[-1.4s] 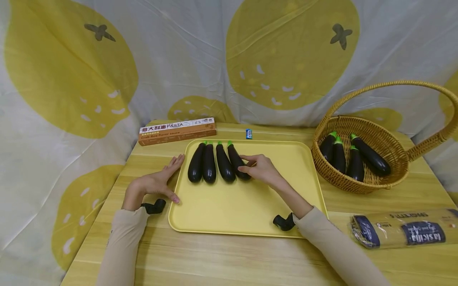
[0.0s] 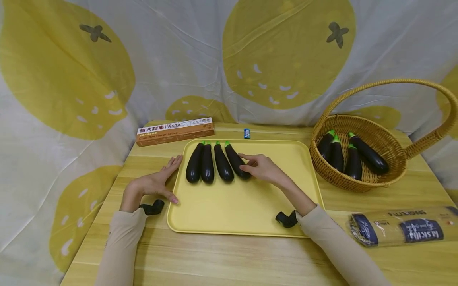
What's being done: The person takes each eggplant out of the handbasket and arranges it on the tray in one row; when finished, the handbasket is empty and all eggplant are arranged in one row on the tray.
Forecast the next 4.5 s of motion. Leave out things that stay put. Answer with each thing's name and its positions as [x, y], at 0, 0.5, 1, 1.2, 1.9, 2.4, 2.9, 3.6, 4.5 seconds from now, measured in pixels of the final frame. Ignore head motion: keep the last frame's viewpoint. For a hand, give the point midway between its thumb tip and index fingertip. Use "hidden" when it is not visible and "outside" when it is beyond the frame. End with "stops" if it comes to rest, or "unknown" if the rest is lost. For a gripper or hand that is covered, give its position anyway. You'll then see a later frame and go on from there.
dark purple eggplant: [369, 154] [369, 154] [369, 154] [369, 154] [369, 153] [363, 156] [361, 153] [360, 150] [347, 163]
right hand: [234, 161] [265, 154] [327, 147] [348, 144] [366, 148] [359, 149] [357, 148] [357, 146] [351, 159]

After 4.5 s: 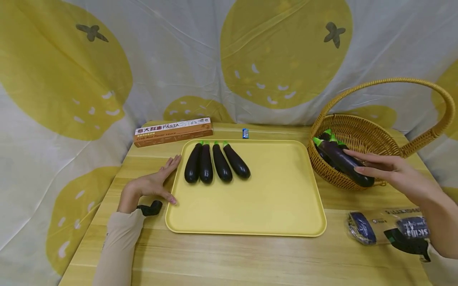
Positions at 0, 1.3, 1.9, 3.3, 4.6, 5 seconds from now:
dark purple eggplant: [344, 162] [252, 159] [250, 161] stops
right hand: [349, 158] [247, 156] [245, 159] [242, 161] [344, 144] [355, 148]

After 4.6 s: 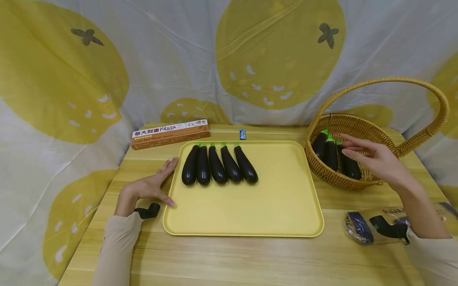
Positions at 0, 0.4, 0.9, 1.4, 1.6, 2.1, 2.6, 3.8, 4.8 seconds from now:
dark purple eggplant: [349, 164] [349, 164] [348, 161] [347, 160] [349, 158] [349, 157] [346, 156] [352, 150] [270, 166]
right hand: [340, 144] [351, 147] [344, 154] [343, 152] [346, 150] [348, 148] [345, 147] [352, 146] [266, 163]

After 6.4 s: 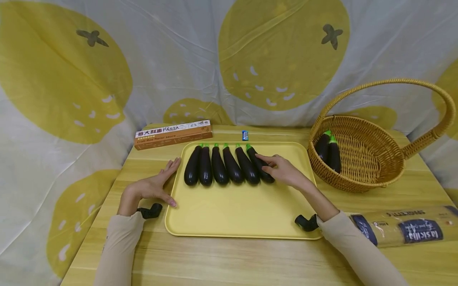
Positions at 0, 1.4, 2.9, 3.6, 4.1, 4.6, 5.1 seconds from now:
dark purple eggplant: [334, 156] [334, 156] [351, 157] [349, 156] [349, 157] [350, 153] [356, 164]
right hand: [255, 161] [334, 150] [351, 151] [346, 154] [347, 154] [349, 151] [357, 160]

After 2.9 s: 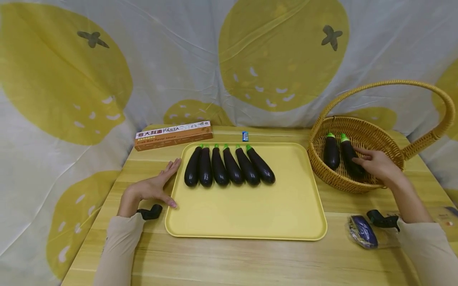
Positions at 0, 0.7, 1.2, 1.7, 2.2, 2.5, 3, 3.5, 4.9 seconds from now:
dark purple eggplant: [351, 158] [349, 157] [349, 157] [350, 154] [356, 165] [330, 173] [285, 163] [276, 165] [273, 164]
right hand: [351, 152] [346, 155] [347, 155] [349, 152] [357, 161] [332, 169] [282, 160] [274, 162] [269, 161]

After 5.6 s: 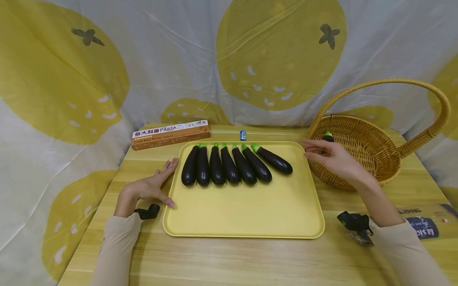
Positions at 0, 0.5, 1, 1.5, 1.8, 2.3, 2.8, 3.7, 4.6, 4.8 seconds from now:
dark purple eggplant: [328, 141] [328, 141] [328, 150] [340, 152] [338, 152] [334, 154] [341, 156] [306, 158] [280, 154] [281, 157]
right hand: [299, 147] [332, 141] [329, 145] [337, 146] [335, 145] [332, 150] [340, 152] [309, 155] [280, 154] [280, 157]

